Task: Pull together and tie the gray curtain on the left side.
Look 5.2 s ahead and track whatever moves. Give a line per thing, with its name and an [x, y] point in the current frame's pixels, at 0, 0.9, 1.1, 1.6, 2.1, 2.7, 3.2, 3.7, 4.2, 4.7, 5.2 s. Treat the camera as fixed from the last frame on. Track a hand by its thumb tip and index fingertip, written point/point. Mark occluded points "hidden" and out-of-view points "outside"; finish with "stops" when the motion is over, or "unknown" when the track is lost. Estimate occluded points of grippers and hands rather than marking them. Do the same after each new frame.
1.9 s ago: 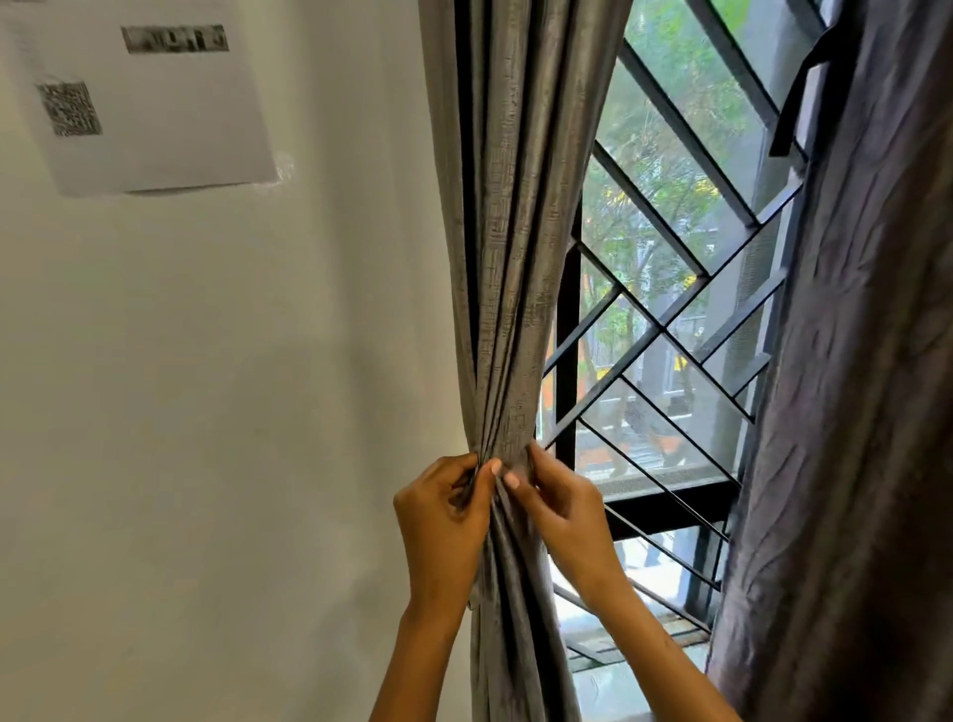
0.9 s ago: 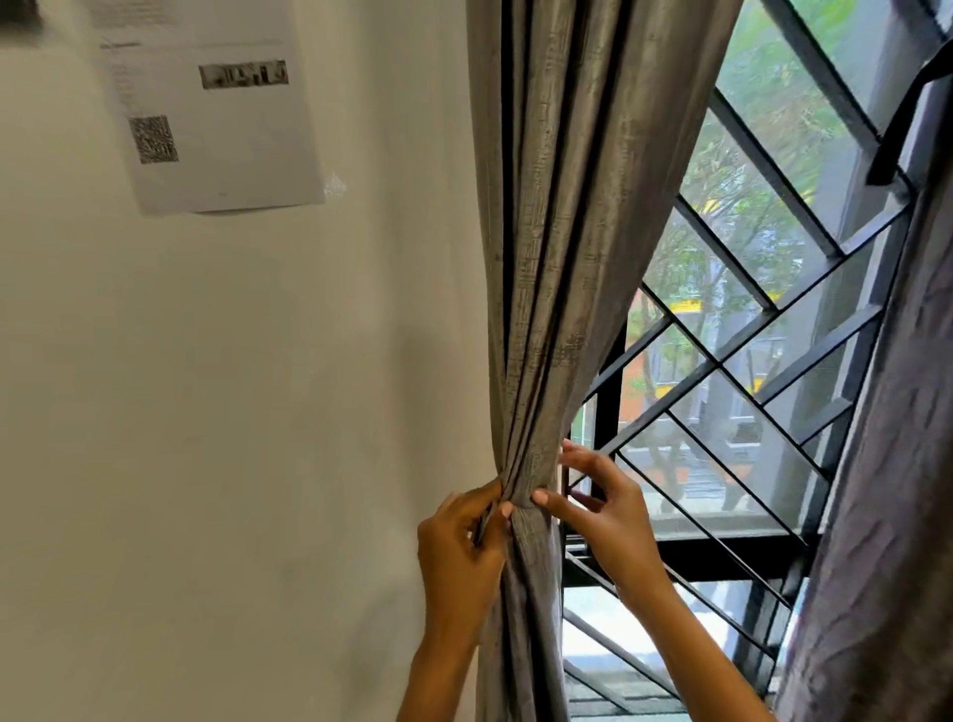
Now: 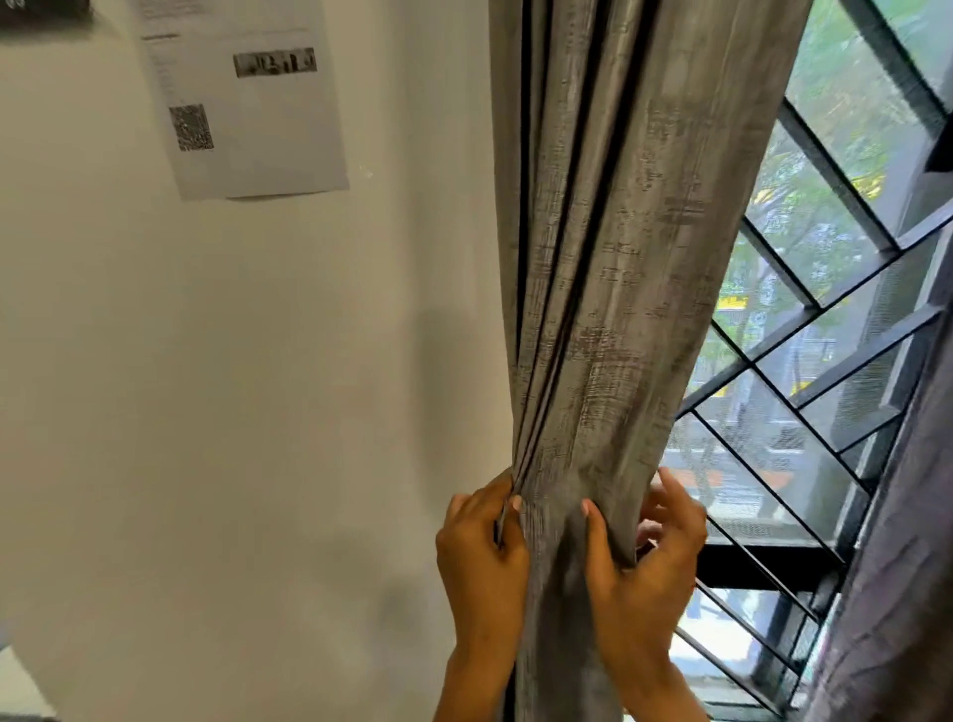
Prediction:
gray curtain: [603, 313] [572, 322] [567, 321] [553, 308] [573, 315] [570, 325] [563, 325] [551, 324] [564, 318] [517, 334] [569, 336]
gray fabric curtain tie: hidden [529, 490] [525, 481] [490, 468] [496, 471] [504, 477] [500, 480] [495, 483] [491, 487] [564, 527] [531, 517]
left hand: [511, 494]/[509, 462] [510, 485]/[510, 458] [507, 484]/[507, 461] [555, 478]/[530, 455] [518, 481]/[518, 472] [560, 499]/[544, 474] [534, 490]/[537, 494] [521, 479]/[528, 495] [522, 501]/[523, 489] [509, 489]/[494, 483] [567, 535]/[531, 490]
right hand: [589, 507]/[649, 464] [521, 514]/[529, 472] [536, 494]/[525, 487] [528, 511]/[522, 506] [543, 501]/[561, 447] [529, 519]/[518, 502] [567, 487]/[563, 434] [535, 517]/[525, 498] [533, 546]/[508, 520] [533, 504]/[539, 497] [558, 489]/[559, 464]

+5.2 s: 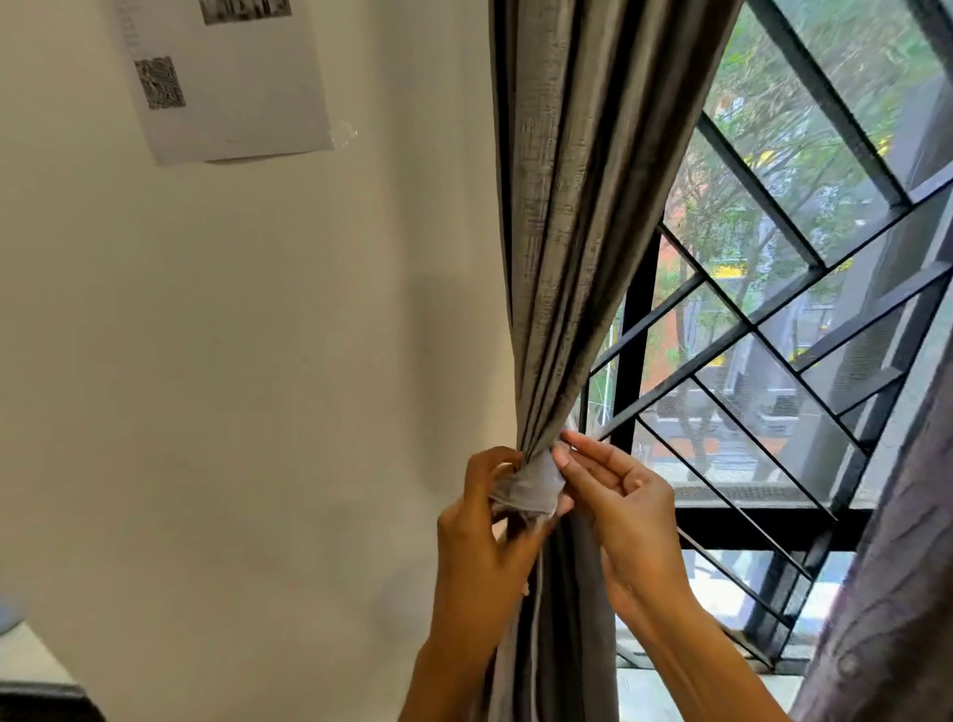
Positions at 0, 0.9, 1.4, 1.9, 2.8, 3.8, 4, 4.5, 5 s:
gray curtain: [569, 298] [574, 303] [581, 293] [550, 284] [534, 285] [560, 279] [557, 276] outside outside
gray fabric curtain tie: [532, 484] [560, 457] [587, 458] [572, 455] [544, 465] [529, 426] [521, 427] [544, 450] [581, 437]
left hand: [569, 501]/[532, 457] [556, 449]/[555, 440] [591, 497]/[564, 453] [539, 468]/[535, 445] [546, 466]/[540, 448] [526, 422]/[515, 401] [501, 419]/[500, 430] [485, 410]/[481, 413] [559, 433]/[532, 426]
right hand: [559, 456]/[559, 431] [584, 478]/[581, 473] [600, 452]/[601, 442] [591, 423]/[604, 429] [555, 455]/[544, 432] [552, 437]/[545, 426] [549, 449]/[539, 447] [593, 479]/[584, 475] [629, 420]/[610, 427]

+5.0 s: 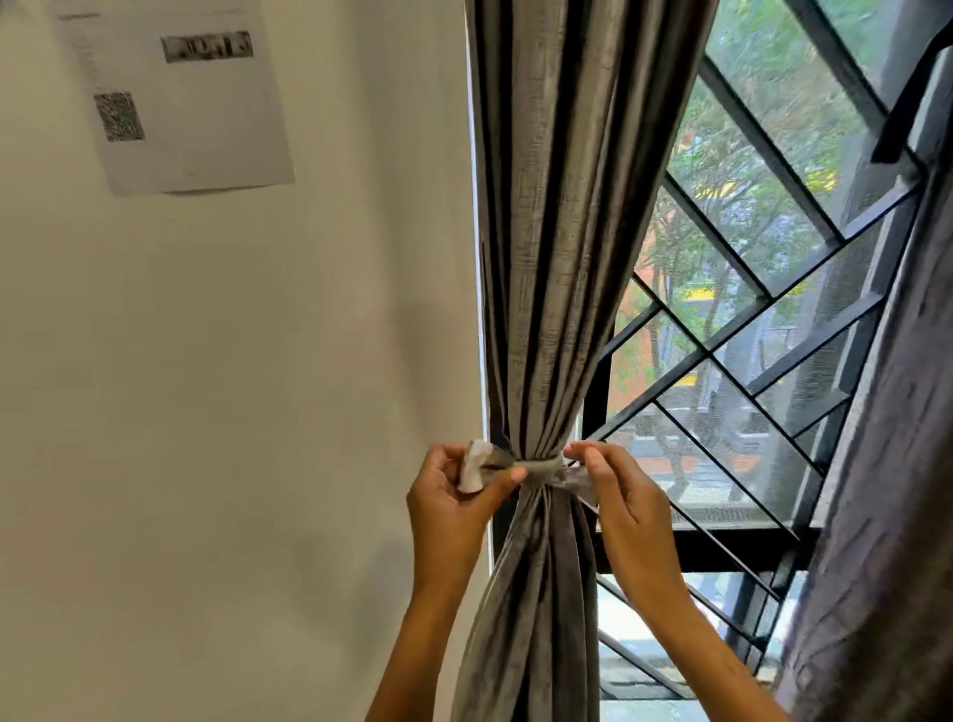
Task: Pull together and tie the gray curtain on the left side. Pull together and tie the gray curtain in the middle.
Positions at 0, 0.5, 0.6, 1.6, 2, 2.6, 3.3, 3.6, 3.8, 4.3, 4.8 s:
gray fabric curtain tie: [529, 472] [522, 459] [524, 461] [724, 503] hidden hidden hidden hidden hidden hidden hidden
dark gray-brown curtain: [884, 491] [884, 491] [884, 491] [884, 491] [884, 491] outside outside outside outside outside outside
left hand: [514, 464]/[489, 458] [496, 454]/[495, 464] [498, 457]/[501, 459] outside outside outside outside outside outside outside outside
right hand: [582, 451]/[565, 458] [556, 475]/[556, 468] [559, 475]/[562, 469] outside outside outside outside outside outside outside outside

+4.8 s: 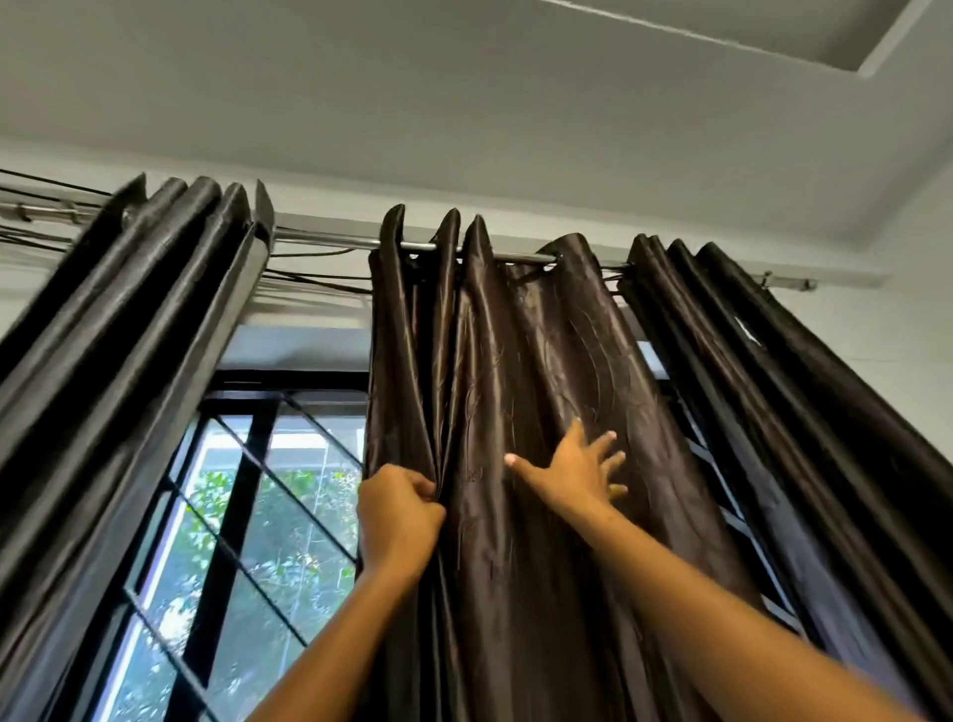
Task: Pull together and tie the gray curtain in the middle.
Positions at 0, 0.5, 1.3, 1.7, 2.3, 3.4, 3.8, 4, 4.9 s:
dark gray-brown curtain: [536, 476] [512, 490] [511, 475] [436, 482] [490, 469] [421, 407] [450, 415] [429, 408] [427, 594]
left hand: [437, 505]/[430, 485] [418, 513]/[406, 490] [452, 507]/[445, 501] [411, 506]/[396, 489] [443, 462]/[438, 465] [393, 331]/[393, 321] [441, 347]/[438, 332] [425, 383]/[424, 363] outside
right hand: [505, 457]/[575, 427] [441, 466]/[429, 462] [508, 455]/[600, 436] [422, 433]/[413, 433] [502, 383]/[511, 386] [437, 328]/[448, 328] [466, 345]/[463, 355] [442, 360]/[446, 384] outside

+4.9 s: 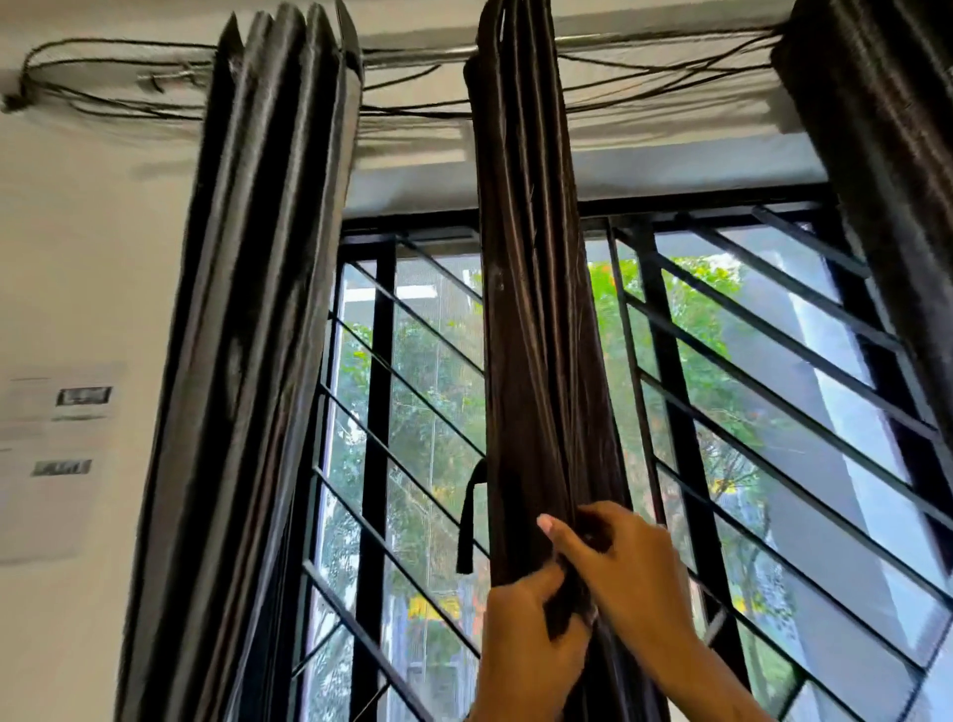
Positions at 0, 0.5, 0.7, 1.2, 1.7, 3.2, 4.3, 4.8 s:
dark gray-brown curtain: [543, 372] [545, 372] [546, 363] [508, 382] [505, 397] [520, 396] [532, 395] [519, 403]
left hand: [589, 595]/[596, 539] [505, 447]/[481, 426] [506, 471]/[495, 452] [422, 458]/[403, 449] [408, 439]/[403, 433] [420, 451]/[408, 442] [430, 451]/[423, 445] [439, 446]/[439, 445]
right hand: [537, 512]/[562, 516] [547, 492]/[569, 459] [537, 479]/[553, 460] [451, 508]/[440, 456] [406, 502]/[401, 439] [466, 457]/[563, 421] [457, 463]/[502, 434] [442, 498]/[432, 439]

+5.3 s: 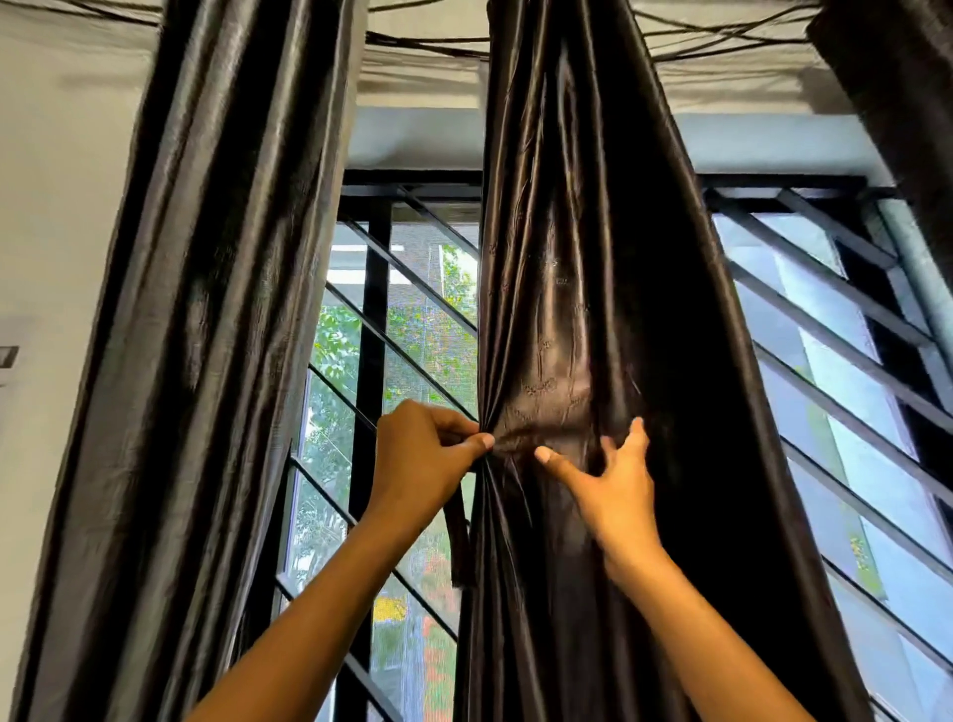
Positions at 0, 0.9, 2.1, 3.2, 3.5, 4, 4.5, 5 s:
dark gray-brown curtain: [614, 372] [590, 374] [627, 363] [630, 364] [626, 371] [614, 373] [611, 371] [578, 374]
left hand: [491, 433]/[480, 428] [497, 436]/[485, 429] [516, 440]/[503, 434] [518, 437]/[502, 425] [521, 437]/[504, 425] [516, 435]/[502, 425] [531, 433]/[511, 430] [538, 433]/[522, 426]
right hand: [530, 452]/[621, 419] [543, 453]/[623, 402] [559, 444]/[664, 408] [574, 462]/[623, 423] [575, 454]/[632, 424] [557, 480]/[541, 428] [521, 490]/[500, 449] [594, 483]/[576, 417]

